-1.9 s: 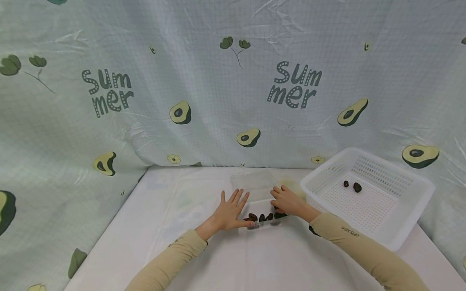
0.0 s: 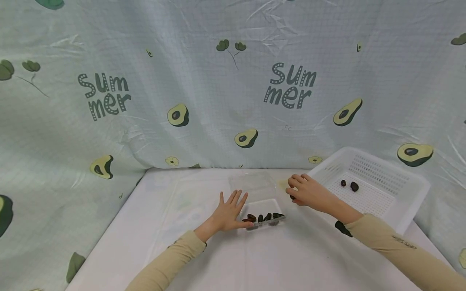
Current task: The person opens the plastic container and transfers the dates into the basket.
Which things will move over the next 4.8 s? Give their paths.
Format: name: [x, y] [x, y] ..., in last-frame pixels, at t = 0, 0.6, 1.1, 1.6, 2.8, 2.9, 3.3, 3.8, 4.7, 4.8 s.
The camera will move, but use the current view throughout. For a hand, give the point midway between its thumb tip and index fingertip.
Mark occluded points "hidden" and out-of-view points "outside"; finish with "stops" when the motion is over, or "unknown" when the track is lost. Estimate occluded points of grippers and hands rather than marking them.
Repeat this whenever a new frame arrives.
dark brown date: [293, 197] [321, 183] [342, 169] [348, 164] [332, 185] stops
right hand: [289, 197] [318, 183] [338, 170] [344, 164] [343, 174] [343, 173] [333, 172] [324, 177] [282, 195] [278, 198]

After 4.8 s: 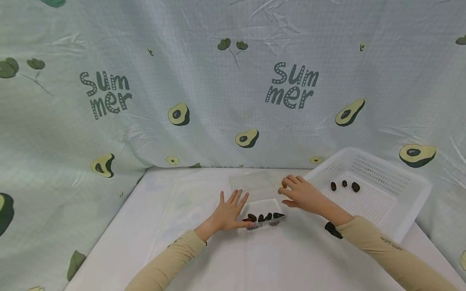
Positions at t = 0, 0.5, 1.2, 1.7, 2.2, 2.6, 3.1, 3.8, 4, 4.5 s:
dark brown date: [261, 217] [261, 217] [261, 218] [262, 216] [263, 215] [267, 212] [276, 205] [315, 183] [325, 177] [342, 166]
right hand: [278, 198] [264, 210] [257, 219] [259, 217] [260, 216] [264, 212] [273, 204] [311, 183] [321, 176] [339, 166]

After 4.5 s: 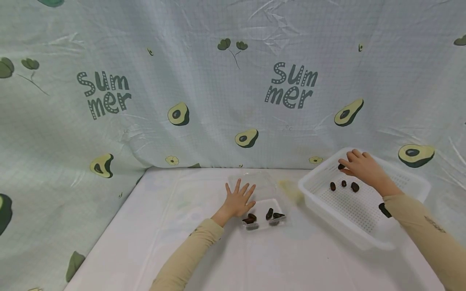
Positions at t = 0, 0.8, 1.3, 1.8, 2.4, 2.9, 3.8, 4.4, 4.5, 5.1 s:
dark brown date: [341, 167] [342, 177] stops
right hand: [338, 166] [338, 170] [337, 171] [332, 173] [308, 178] [285, 192] [268, 208] [267, 212] stops

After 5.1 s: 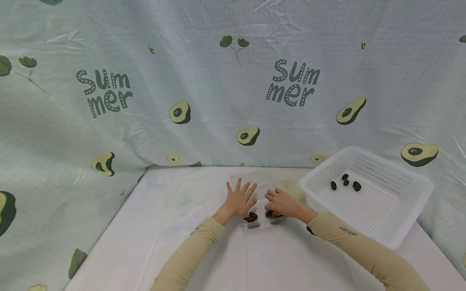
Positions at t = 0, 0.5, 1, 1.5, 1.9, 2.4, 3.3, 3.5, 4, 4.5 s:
dark brown date: [269, 213] [272, 209] [288, 203] [319, 188] [335, 178] [343, 177] [351, 193] stops
right hand: [268, 211] [271, 206] [290, 200] [318, 187] [331, 176] [344, 177] [348, 179] [345, 178] [325, 177] [298, 187]

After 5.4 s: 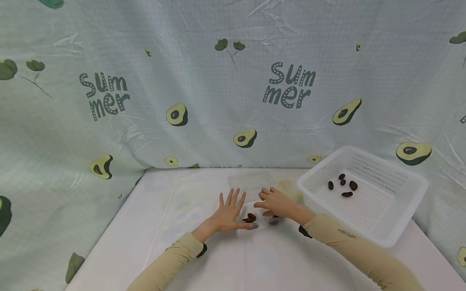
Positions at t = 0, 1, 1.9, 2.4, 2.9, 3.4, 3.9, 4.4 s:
reddish-brown date: [252, 217] [253, 219] [265, 215] [279, 209] [305, 199] [333, 185] [345, 179] [344, 179]
right hand: [256, 211] [253, 221] [262, 216] [275, 209] [303, 200] [330, 185] [341, 179] [341, 179]

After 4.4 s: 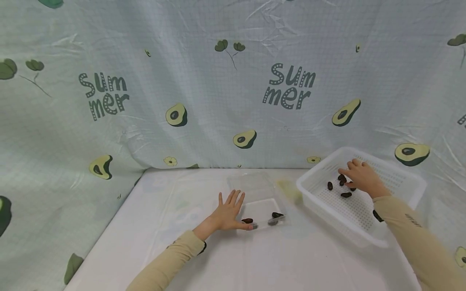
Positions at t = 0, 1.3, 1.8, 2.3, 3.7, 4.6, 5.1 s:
reddish-brown date: [343, 179] [340, 187] stops
dark brown date: [277, 215] [277, 215] [277, 215] [277, 215] [274, 211] [274, 210] [281, 203]
right hand: [340, 179] [335, 176] [316, 182] [288, 194] [271, 213] [268, 208] [277, 202]

